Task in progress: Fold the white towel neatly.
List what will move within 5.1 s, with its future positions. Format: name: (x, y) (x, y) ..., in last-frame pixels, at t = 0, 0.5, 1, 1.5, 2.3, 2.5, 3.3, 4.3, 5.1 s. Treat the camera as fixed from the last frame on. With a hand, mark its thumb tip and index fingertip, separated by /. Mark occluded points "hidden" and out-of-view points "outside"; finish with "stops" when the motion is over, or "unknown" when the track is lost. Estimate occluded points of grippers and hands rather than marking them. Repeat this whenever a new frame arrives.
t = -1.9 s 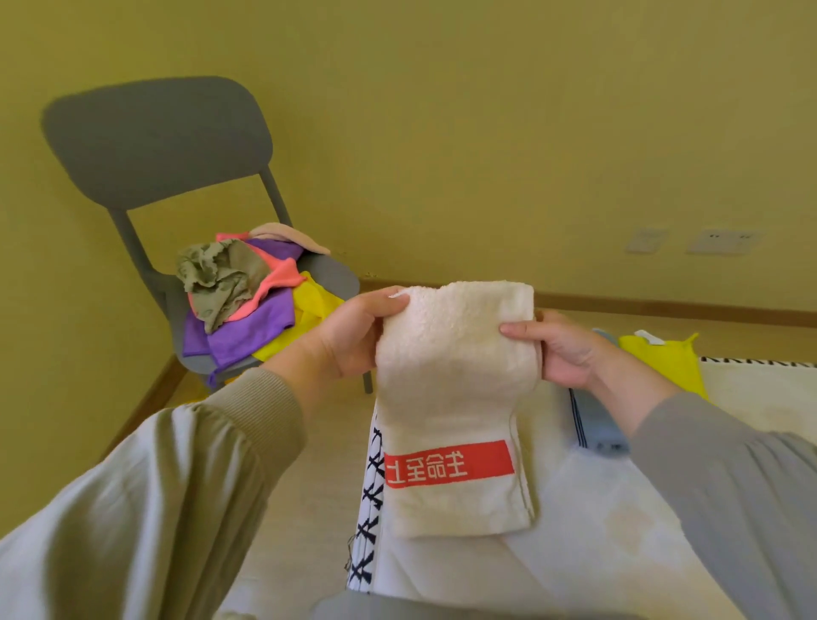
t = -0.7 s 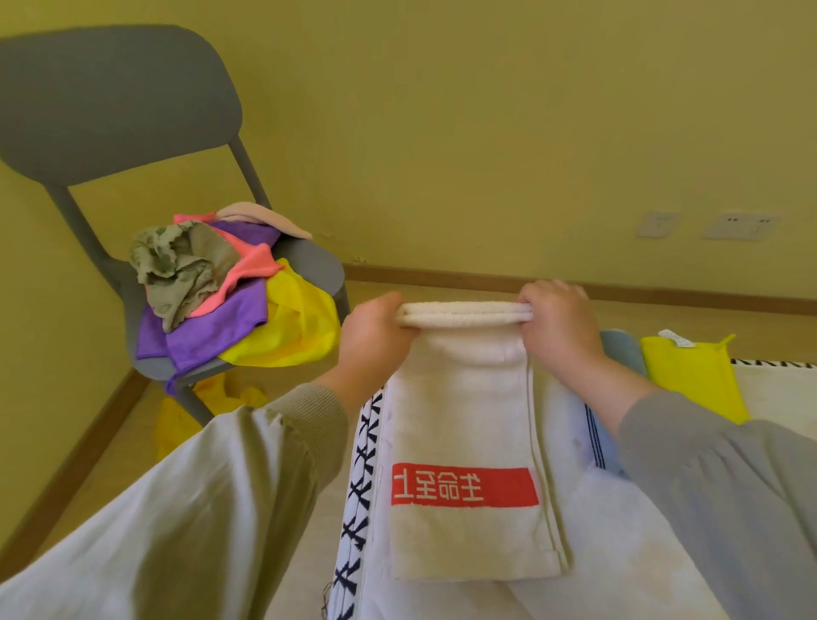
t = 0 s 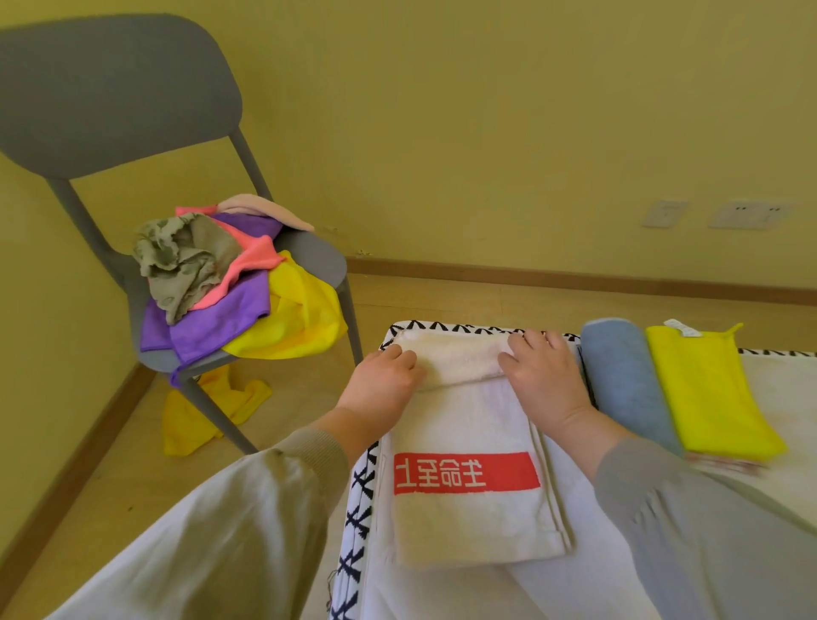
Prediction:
white towel with red stripe: (471, 454) (470, 449) (471, 462) (471, 465) (470, 482) (470, 482) (478, 475) (479, 493) (544, 489)
left hand: (390, 401)/(407, 391) (424, 365)/(412, 332) (383, 417)/(411, 392) (427, 414)/(413, 407) (436, 453)/(427, 449) (437, 465)/(428, 423) (415, 516)/(429, 493) (471, 512)/(462, 454) (560, 551)/(521, 472)
right hand: (539, 371)/(521, 370) (490, 363)/(492, 344) (534, 420)/(504, 400) (497, 418)/(504, 396) (504, 455)/(507, 443) (505, 455)/(498, 423) (531, 470)/(505, 460) (494, 507)/(494, 447) (634, 561)/(611, 487)

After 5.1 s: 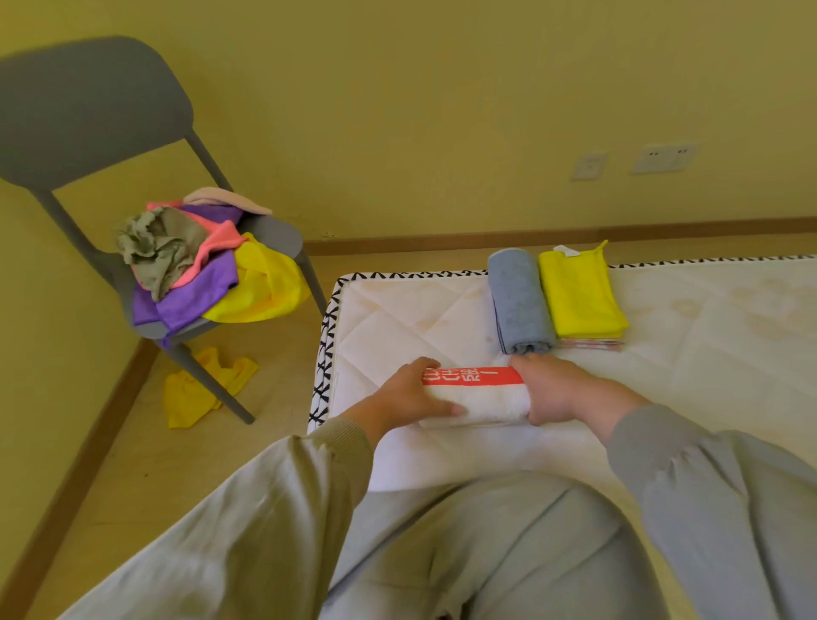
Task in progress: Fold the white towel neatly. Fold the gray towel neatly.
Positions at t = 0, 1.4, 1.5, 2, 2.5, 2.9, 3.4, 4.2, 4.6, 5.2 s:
white towel with red stripe: (476, 394) (552, 380) (549, 379) (599, 366) (599, 366) hidden hidden hidden hidden hidden
yellow cloth: (202, 386) (202, 386) (202, 386) (202, 386) (202, 386) (202, 386) (202, 386) (201, 383) (171, 383) (116, 396)
left hand: (461, 410)/(441, 369) (540, 380)/(522, 379) (537, 378)/(519, 378) (455, 339)/(443, 322) (234, 330)/(207, 292) (49, 388)/(18, 359) (114, 413)/(98, 403) (176, 407)/(185, 412) (143, 394)/(152, 386) (22, 343)/(37, 319)
right hand: (521, 416)/(508, 371) (575, 359)/(577, 358) (573, 360)/(578, 361) (503, 330)/(509, 324) (282, 314)/(293, 293) (132, 353)/(155, 327) (153, 403)/(161, 393) (199, 410)/(206, 398) (159, 415)/(176, 381) (85, 300)/(67, 316)

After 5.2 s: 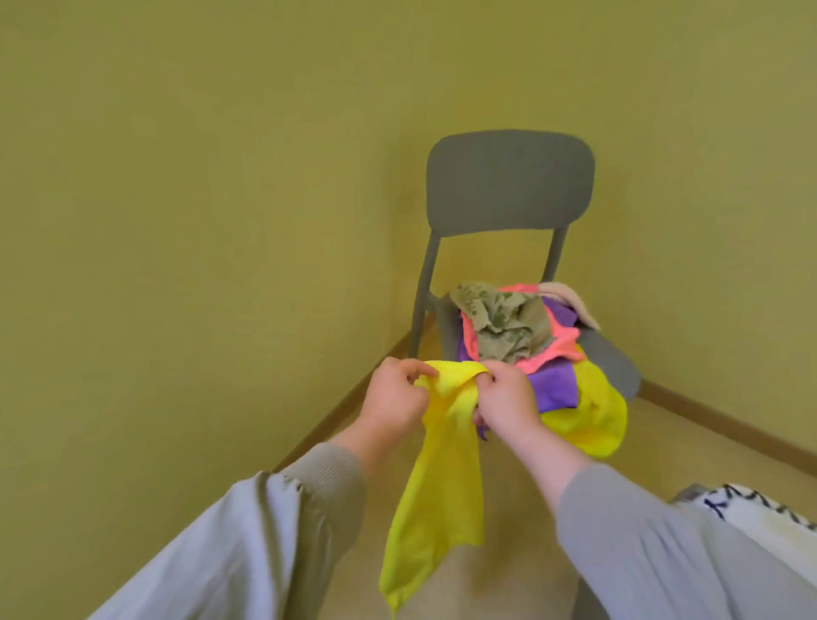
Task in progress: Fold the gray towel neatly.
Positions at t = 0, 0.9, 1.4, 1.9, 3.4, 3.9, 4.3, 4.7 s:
yellow cloth: (438, 473) (581, 289) (576, 327) stops
gray floral towel: (506, 321) (506, 321) (503, 317) (517, 293) outside outside hidden outside
left hand: (419, 392)/(437, 372) (514, 379)/(501, 339) (511, 345)/(494, 317) (500, 273)/(506, 275) unknown
right hand: (482, 376)/(466, 386) (636, 307)/(632, 295) (536, 362)/(549, 339) (530, 372)/(548, 344) unknown

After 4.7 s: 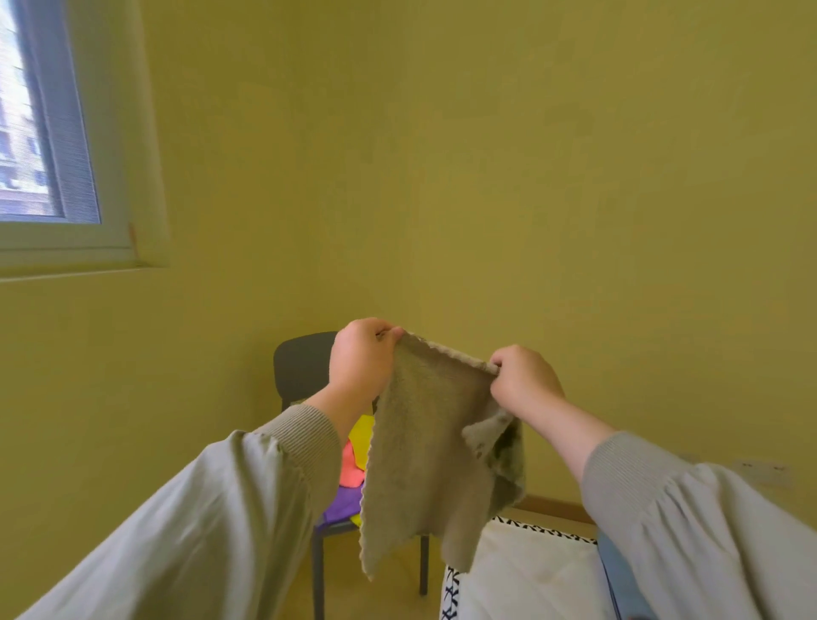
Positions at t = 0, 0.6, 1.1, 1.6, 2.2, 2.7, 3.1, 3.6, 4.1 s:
gray floral towel: (431, 447) (451, 489) (489, 581) (507, 590) (506, 610) (505, 618) (509, 619) outside outside
left hand: (396, 326)/(395, 344) (363, 396)/(375, 405) (424, 454)/(411, 472) (423, 503)/(429, 506) (416, 597)/(425, 597) outside (491, 601)/(490, 568) (505, 607)/(495, 570) (503, 606)/(493, 570)
right hand: (516, 384)/(495, 387) (548, 457)/(540, 462) (571, 516)/(588, 511) (562, 518)/(562, 531) outside outside (519, 597)/(515, 569) (543, 607)/(552, 580) (539, 609)/(546, 579)

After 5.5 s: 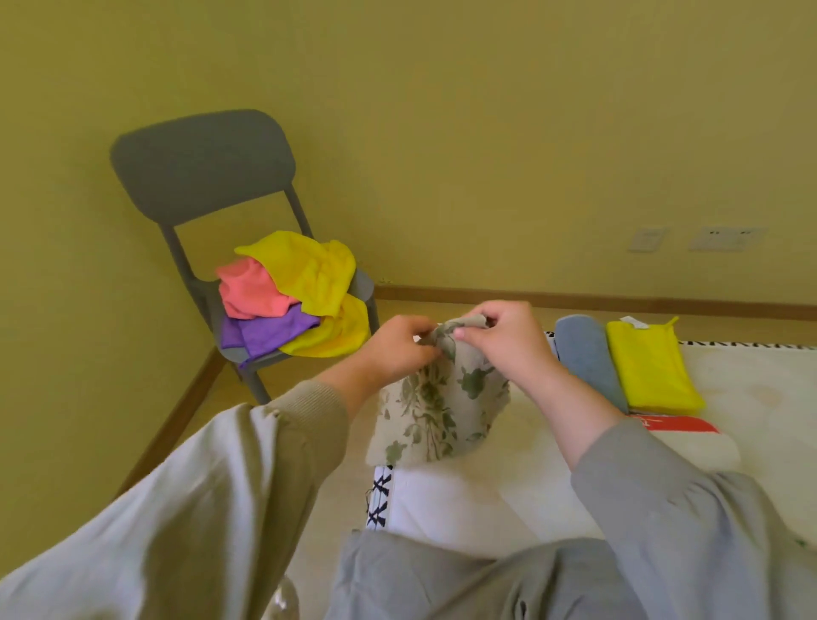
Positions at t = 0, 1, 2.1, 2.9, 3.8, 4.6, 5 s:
gray floral towel: (440, 396) (174, 454) outside (63, 435) (139, 431) (335, 448) (451, 415)
left hand: (439, 350)/(444, 350) (71, 123)/(126, 167) outside outside outside/(34, 196) (259, 239)/(283, 254) (399, 305)/(431, 315)
right hand: (450, 332)/(455, 334) (166, 228)/(201, 175) (92, 180)/(137, 157) (220, 167)/(222, 151) (247, 135)/(196, 103) (410, 261)/(393, 237) (535, 345)/(496, 322)

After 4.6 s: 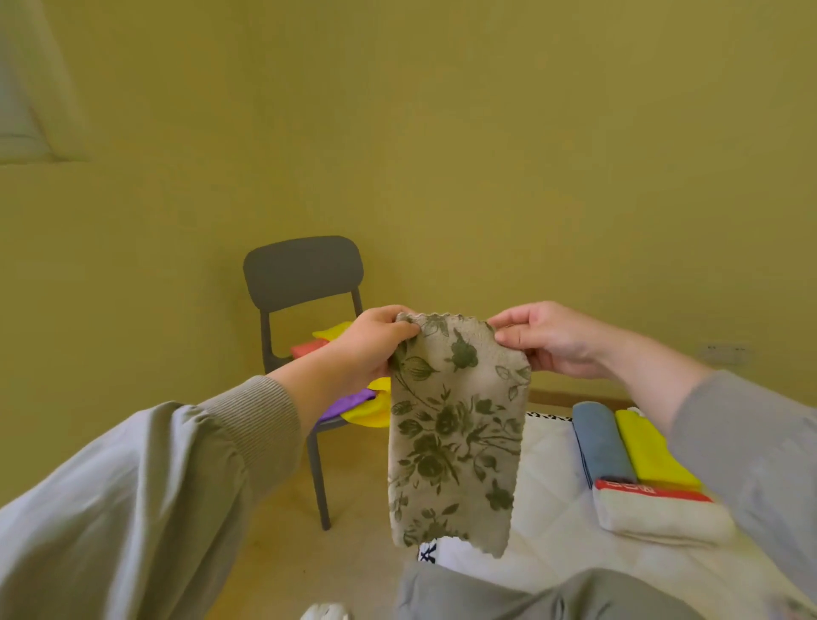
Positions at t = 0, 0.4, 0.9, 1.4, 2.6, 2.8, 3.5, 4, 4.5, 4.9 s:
gray floral towel: (456, 432) (509, 436) (516, 459) (506, 448) (504, 469) (504, 470) (504, 475) stops
left hand: (417, 326)/(428, 334) (474, 372)/(493, 379) (486, 376)/(485, 382) (475, 392)/(477, 397) (452, 505)/(466, 498) (443, 516)/(462, 511) (492, 448)/(494, 434) (493, 468)/(484, 441) (486, 456)/(463, 432) (474, 469)/(470, 462)
right hand: (491, 342)/(481, 330) (558, 394)/(532, 388) (542, 391)/(545, 388) (532, 401)/(529, 401) (542, 480)/(528, 482) (549, 493)/(532, 498) (514, 448)/(514, 427) (527, 479)/(530, 454) (519, 466)/(535, 450) (527, 476)/(533, 473)

